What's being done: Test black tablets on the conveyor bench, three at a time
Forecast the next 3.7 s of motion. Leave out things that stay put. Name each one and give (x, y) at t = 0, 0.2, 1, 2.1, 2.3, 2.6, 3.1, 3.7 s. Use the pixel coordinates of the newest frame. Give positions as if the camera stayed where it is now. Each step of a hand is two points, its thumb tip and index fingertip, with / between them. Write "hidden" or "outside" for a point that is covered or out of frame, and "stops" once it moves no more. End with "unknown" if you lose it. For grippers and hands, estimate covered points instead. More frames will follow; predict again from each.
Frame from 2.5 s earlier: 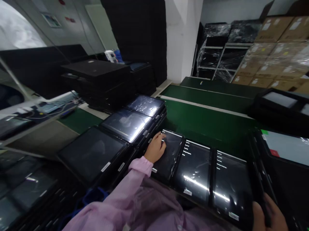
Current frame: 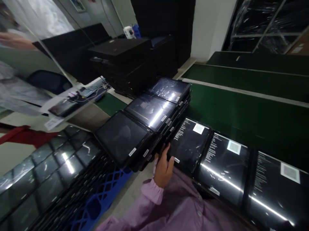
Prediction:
left hand: (171, 157)/(169, 144) (180, 165)/(182, 153) (208, 195)/(218, 181) (185, 131)/(188, 123) (193, 134)/(199, 127) (211, 148)/(221, 142) (189, 141)/(192, 132) (179, 137)/(183, 128)

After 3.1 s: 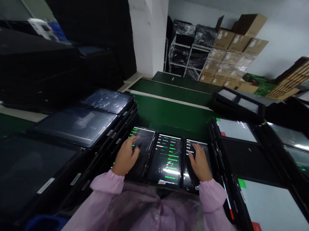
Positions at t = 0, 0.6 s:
left hand: (138, 146)/(140, 137) (128, 146)/(131, 135)
right hand: (191, 152)/(193, 144) (193, 162)/(195, 153)

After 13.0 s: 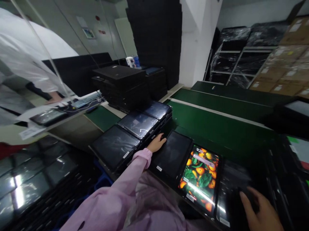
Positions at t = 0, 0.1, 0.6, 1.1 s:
left hand: (167, 139)/(166, 133) (173, 142)/(173, 133) (190, 145)/(192, 142) (190, 145)/(193, 138)
right hand: (240, 195)/(245, 189) (241, 187)/(248, 182) (240, 171)/(261, 176) (243, 174)/(265, 180)

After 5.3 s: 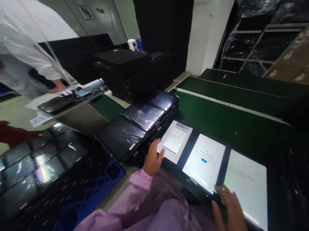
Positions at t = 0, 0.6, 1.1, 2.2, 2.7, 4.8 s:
left hand: (162, 149)/(161, 139) (157, 147)/(156, 139) (158, 148)/(157, 140) (172, 153)/(174, 145) (177, 169)/(180, 161) (182, 192)/(190, 183)
right hand: (208, 202)/(210, 187) (203, 187)/(203, 175) (205, 186)/(206, 174) (200, 179)/(203, 166) (261, 217)/(274, 211) unknown

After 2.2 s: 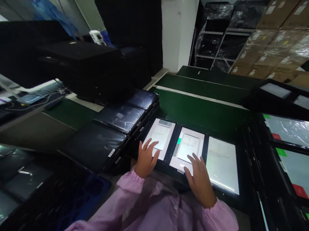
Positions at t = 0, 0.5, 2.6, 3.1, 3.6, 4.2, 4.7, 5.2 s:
left hand: (158, 150)/(159, 143) (164, 164)/(166, 156) (171, 185)/(177, 174) (171, 184)/(176, 174) (176, 125)/(175, 122) (177, 125)/(174, 123) (178, 126)/(178, 119) unknown
right hand: (186, 168)/(187, 156) (233, 184)/(242, 177) unknown

